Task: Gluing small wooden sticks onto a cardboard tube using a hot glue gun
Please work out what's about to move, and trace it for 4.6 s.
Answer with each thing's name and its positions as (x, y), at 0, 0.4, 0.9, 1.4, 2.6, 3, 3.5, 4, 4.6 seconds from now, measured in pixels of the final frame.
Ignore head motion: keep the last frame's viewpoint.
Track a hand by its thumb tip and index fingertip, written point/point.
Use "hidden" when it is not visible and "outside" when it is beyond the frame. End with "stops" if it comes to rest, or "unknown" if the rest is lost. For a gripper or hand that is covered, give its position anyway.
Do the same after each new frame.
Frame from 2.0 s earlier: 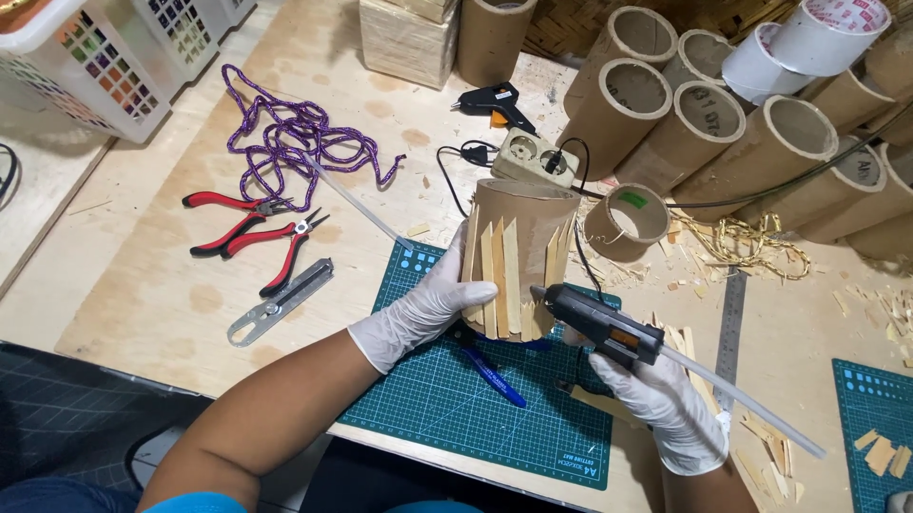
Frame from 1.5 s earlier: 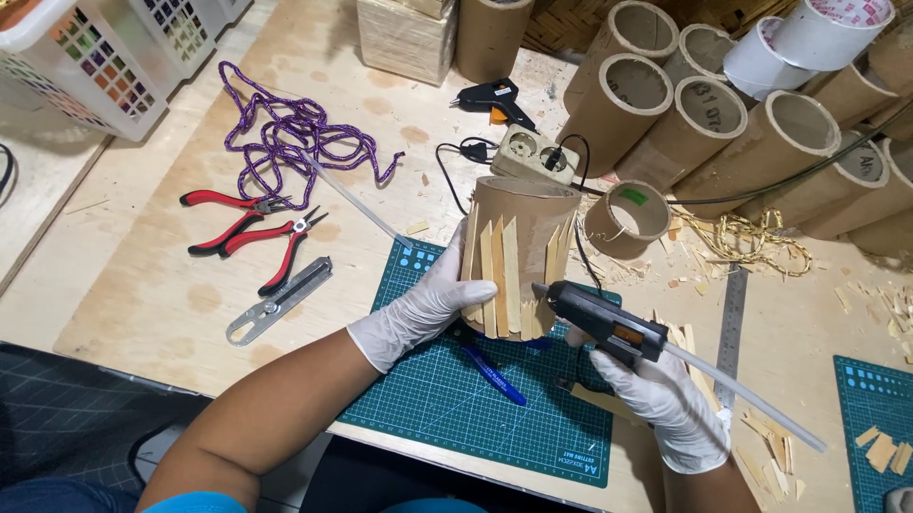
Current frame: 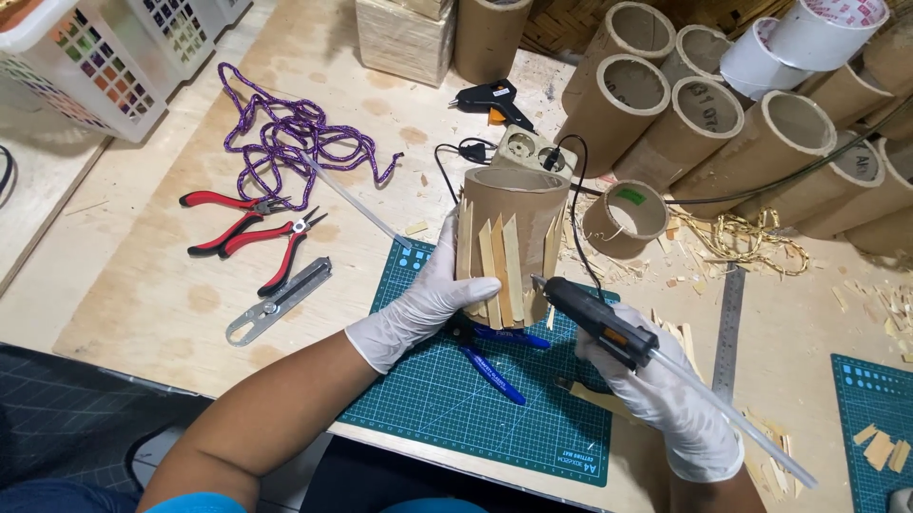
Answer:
cardboard tube covered with wooden sticks: (511, 249) (505, 243) (453, 188) (441, 180) outside outside (579, 220) (555, 230) (556, 237)
black hot glue gun with glue stick: (601, 322) (617, 321) (655, 204) (690, 232) stops
short wooden stick piece: hidden hidden hidden hidden outside outside (709, 295) (599, 258) (596, 258)
left hand: (495, 282)/(466, 203) (495, 277)/(466, 194) (439, 215)/(413, 169) (429, 222)/(411, 181) (600, 83)/outside outside (549, 278)/(535, 162) (537, 248)/(517, 176) (540, 258)/(518, 187)
right hand: (589, 345)/(576, 339) (627, 319)/(623, 340) (661, 236)/(674, 193) (535, 253)/(532, 246) outside outside (740, 298)/(767, 264) (615, 249)/(618, 224) (605, 248)/(608, 223)

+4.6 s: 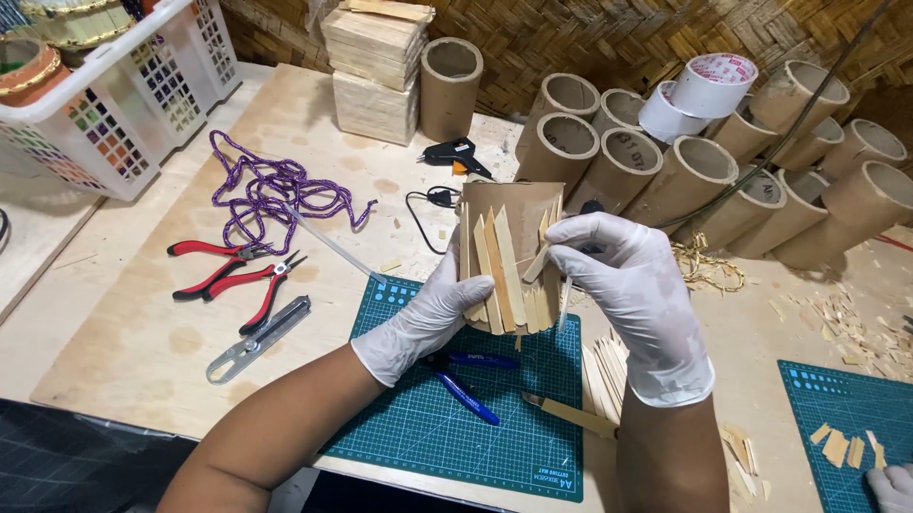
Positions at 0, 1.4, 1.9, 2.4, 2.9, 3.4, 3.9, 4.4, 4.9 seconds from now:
cardboard tube covered with wooden sticks: (511, 258) (513, 258) (510, 260) (508, 257) (508, 258) (506, 263) (507, 276) (502, 299) (500, 297)
short wooden stick piece: (536, 264) (532, 266) (528, 267) (527, 264) (529, 266) (526, 270) (524, 291) (517, 317) (514, 313)
left hand: (497, 275)/(476, 219) (500, 278)/(481, 222) (494, 281)/(479, 217) (491, 284)/(477, 225) (500, 283)/(483, 224) (496, 289)/(481, 230) (498, 296)/(473, 219) (487, 325)/(469, 250) (484, 311)/(459, 248)
right hand: (543, 254)/(543, 234) (534, 254)/(533, 233) (532, 258)/(561, 206) (515, 272)/(555, 205) (510, 275)/(550, 205) (511, 278)/(546, 212) (515, 300)/(543, 268) (516, 315)/(540, 293) (512, 310)/(542, 283)

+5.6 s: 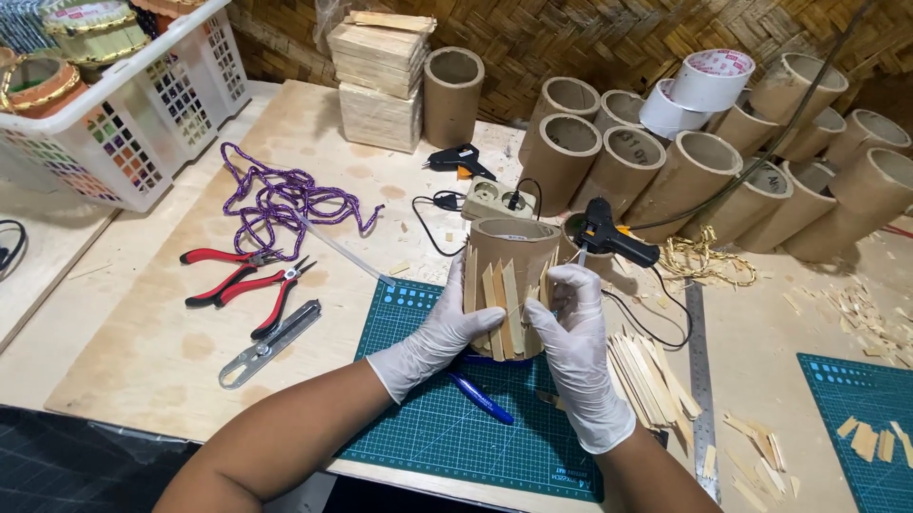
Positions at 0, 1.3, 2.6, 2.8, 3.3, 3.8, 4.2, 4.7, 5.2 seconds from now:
cardboard tube covered with wooden sticks: (509, 289) (496, 281) (506, 288) (506, 288) (508, 286) (489, 267) (467, 243) (474, 248) (475, 257)
black hot glue gun with glue stick: (609, 234) (609, 234) (609, 234) (609, 234) (609, 234) (609, 234) (605, 232) (612, 227) (590, 294)
short wooden stick piece: (531, 301) (489, 284) (528, 309) (525, 308) (524, 301) (509, 286) (492, 262) (496, 268) (500, 270)
left hand: (505, 313)/(473, 243) (465, 288)/(482, 255) (503, 322)/(470, 238) (500, 319)/(469, 240) (499, 309)/(471, 239) (505, 298)/(462, 218) (488, 282)/(432, 209) (485, 288)/(427, 210) (491, 287)/(434, 214)
right hand: (525, 296)/(553, 268) (544, 305)/(531, 298) (541, 302)/(555, 297) (538, 302)/(554, 297) (535, 297)/(550, 290) (637, 264)/(629, 250) (619, 275)/(633, 226) (619, 259)/(633, 223) (578, 308)/(580, 331)

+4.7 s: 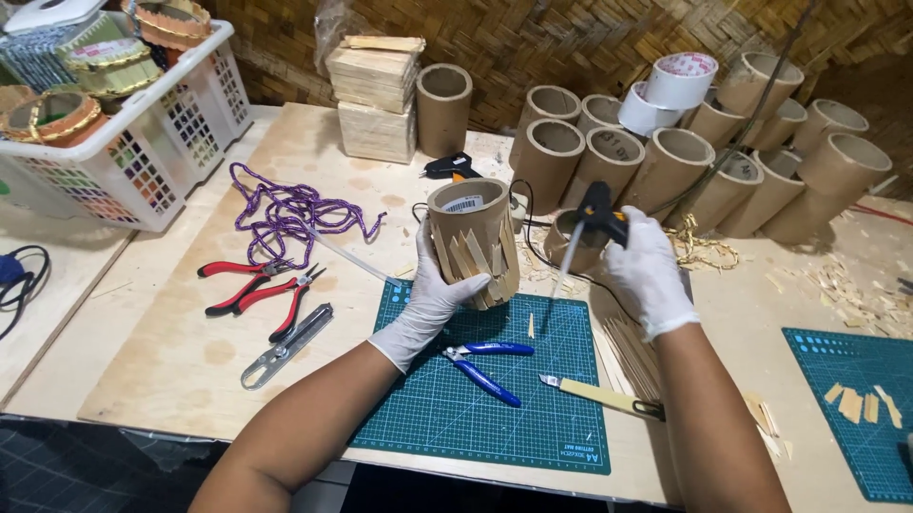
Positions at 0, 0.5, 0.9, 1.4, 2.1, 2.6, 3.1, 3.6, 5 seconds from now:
cardboard tube covered with wooden sticks: (475, 242) (477, 249) (489, 257) (492, 257) (495, 259) (494, 259) (495, 259) (494, 260) (483, 248)
black hot glue gun with glue stick: (599, 214) (590, 265) (572, 273) (573, 269) (570, 270) (569, 269) (572, 269) (573, 268) (617, 243)
short wooden stick piece: (496, 259) (501, 260) (513, 267) (514, 270) (515, 273) (515, 273) (514, 273) (513, 274) (507, 260)
left hand: (488, 278)/(429, 211) (493, 275)/(436, 214) (499, 283)/(452, 221) (501, 284)/(457, 224) (501, 286)/(464, 230) (502, 286)/(462, 227) (502, 287)/(459, 224) (501, 286)/(461, 226) (500, 280)/(440, 214)
right hand: (609, 246)/(620, 213) (574, 287)/(577, 309) (560, 300)/(552, 291) (561, 296)/(550, 297) (558, 296)/(553, 305) (559, 295)/(553, 302) (559, 294)/(554, 301) (562, 294)/(555, 300) (587, 274)/(605, 258)

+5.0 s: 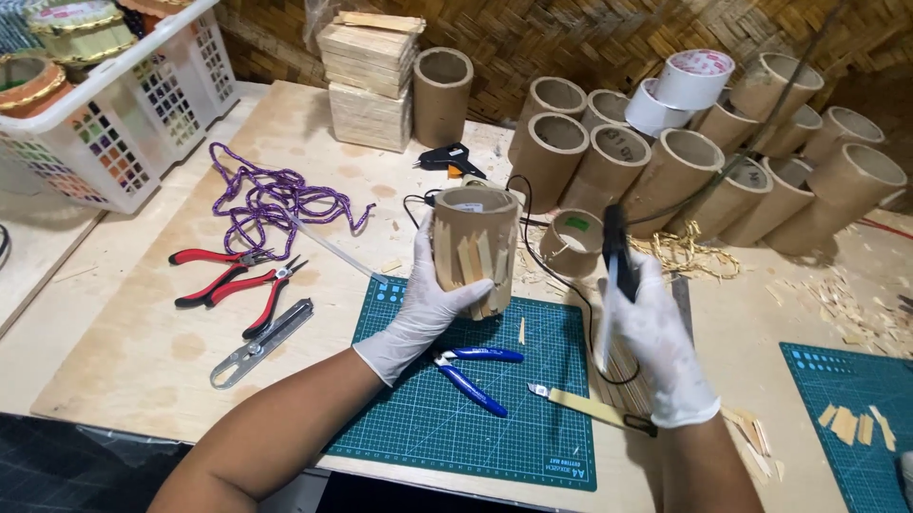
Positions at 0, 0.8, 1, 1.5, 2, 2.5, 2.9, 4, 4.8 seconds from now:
cardboard tube covered with wooden sticks: (475, 251) (464, 244) (467, 248) (465, 252) (464, 250) (472, 259) (474, 260) (484, 267) (489, 269)
black hot glue gun with glue stick: (618, 252) (596, 231) stops
short wooden stick piece: (501, 265) (483, 264) (485, 268) (483, 268) (482, 270) (490, 273) (494, 274) (503, 283) (507, 286)
short wooden stick piece: hidden hidden hidden hidden hidden hidden (730, 441) (525, 241) (507, 248)
left hand: (492, 286)/(432, 211) (475, 281)/(433, 222) (474, 283)/(432, 225) (473, 286)/(435, 224) (470, 284)/(430, 228) (478, 292)/(447, 227) (475, 291)/(444, 222) (488, 300)/(447, 222) (493, 307)/(453, 228)
right hand: (585, 284)/(605, 267) (739, 319)/(739, 307) (775, 410)/(764, 398) (717, 410)/(707, 394) (769, 455)/(759, 447) (730, 488)/(740, 494) (735, 481)/(731, 483) (524, 244)/(537, 218) (508, 245)/(515, 218)

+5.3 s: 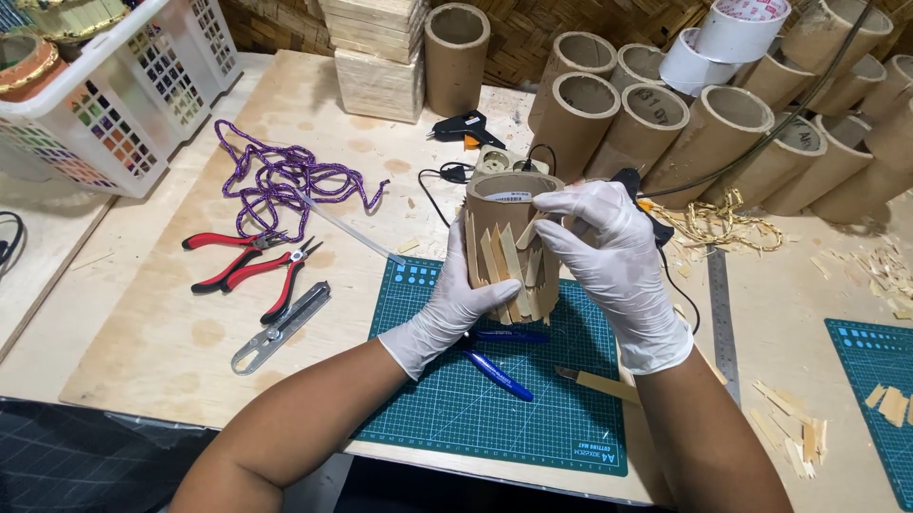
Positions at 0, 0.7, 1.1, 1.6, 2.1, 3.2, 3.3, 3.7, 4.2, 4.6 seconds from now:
cardboard tube covered with wooden sticks: (514, 248) (512, 247) (511, 247) (511, 246) (514, 249) (515, 248) (516, 248) (517, 247) (503, 230) (576, 240)
short wooden stick piece: (531, 229) (530, 230) (530, 228) (531, 229) (534, 237) (533, 237) (536, 242) (538, 249) (537, 224) hidden
left hand: (520, 287)/(473, 204) (522, 286)/(471, 200) (516, 285)/(468, 202) (515, 287)/(468, 202) (524, 296)/(475, 202) (521, 294)/(473, 202) (520, 295)/(472, 201) (516, 298)/(469, 199) (518, 282)/(450, 191) (452, 276)/(475, 188)
right hand: (533, 225)/(538, 194) (544, 213)/(567, 168) (519, 239)/(558, 146) (521, 239)/(548, 156) (537, 225)/(555, 152) (531, 235)/(554, 149) (538, 230)/(558, 146) (523, 258)/(552, 149) (514, 304)/(557, 203) (536, 321)/(580, 215)

